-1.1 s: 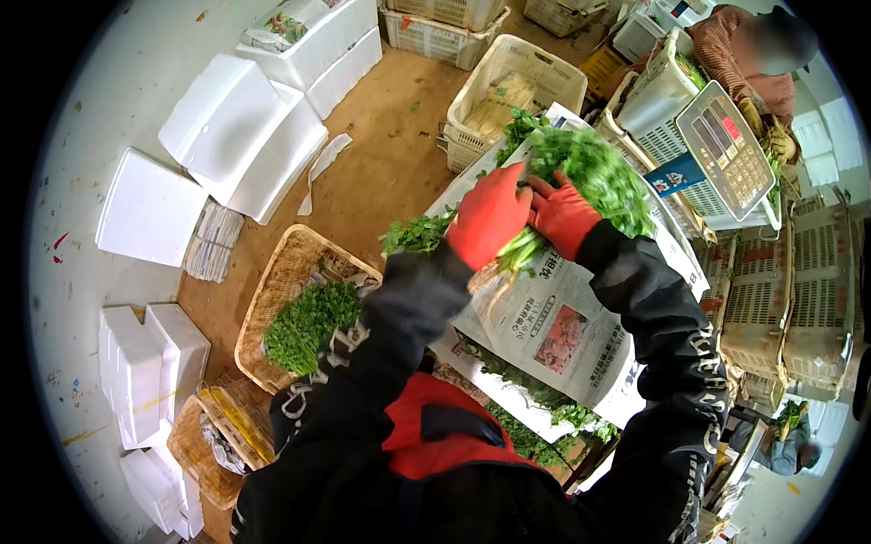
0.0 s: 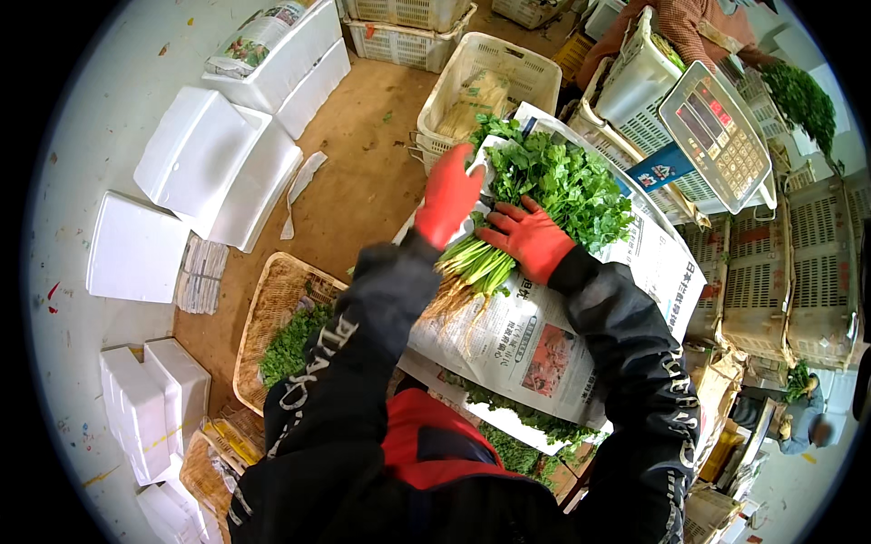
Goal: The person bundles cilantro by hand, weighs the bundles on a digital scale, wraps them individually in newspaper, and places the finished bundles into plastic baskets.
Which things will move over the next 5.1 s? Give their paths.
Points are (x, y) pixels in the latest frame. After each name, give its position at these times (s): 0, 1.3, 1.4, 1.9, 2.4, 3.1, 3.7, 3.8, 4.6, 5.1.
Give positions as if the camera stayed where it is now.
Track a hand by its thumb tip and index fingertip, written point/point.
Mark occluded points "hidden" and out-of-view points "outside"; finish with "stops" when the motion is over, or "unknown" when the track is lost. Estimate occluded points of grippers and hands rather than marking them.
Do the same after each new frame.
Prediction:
cilantro bunch with broad leaves and brown roots: (531, 211) (517, 212) (516, 209) (514, 201) (516, 198) (507, 190) (522, 173) (522, 173) (522, 173) hidden
left hand: (478, 163)/(469, 149) (471, 210)/(467, 189) (445, 196)/(437, 182) (447, 206)/(443, 203) (475, 209)/(476, 198) (488, 229)/(471, 190) (593, 290)/(611, 251) (585, 325)/(612, 300) (521, 532)/(525, 526) (404, 512)/(402, 511)
right hand: (510, 250)/(483, 231) (483, 249)/(474, 222) (484, 253)/(478, 227) (490, 234)/(479, 213) (476, 263)/(474, 254) (610, 324)/(613, 295) (511, 508)/(521, 500) (493, 505)/(504, 497) (373, 525)/(382, 528) (359, 481)/(360, 482)

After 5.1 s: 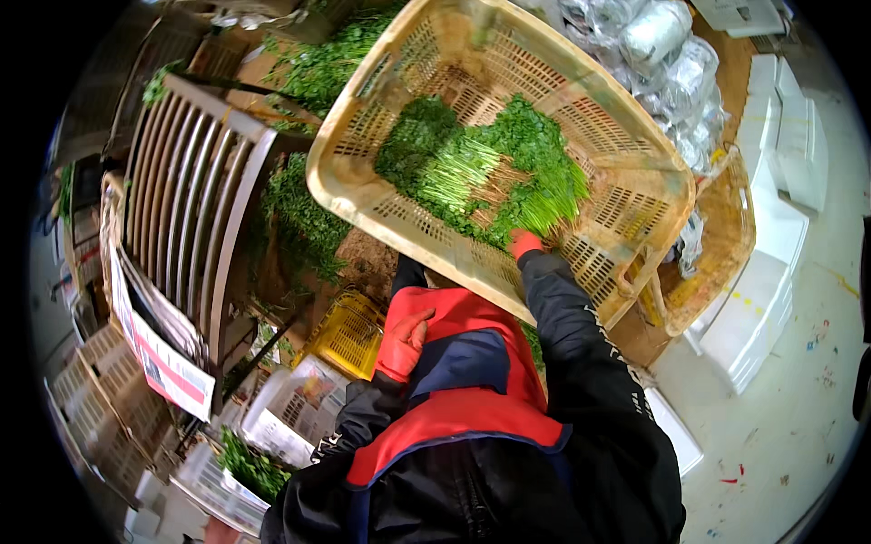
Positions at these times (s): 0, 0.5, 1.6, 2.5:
left hand: (423, 324)/(429, 314) (392, 296)/(395, 289) (468, 198)/(492, 173) (477, 196)/(490, 189)
right hand: (507, 245)/(509, 232) (511, 188)/(520, 171) (483, 210)/(491, 202) (486, 195)/(482, 189)

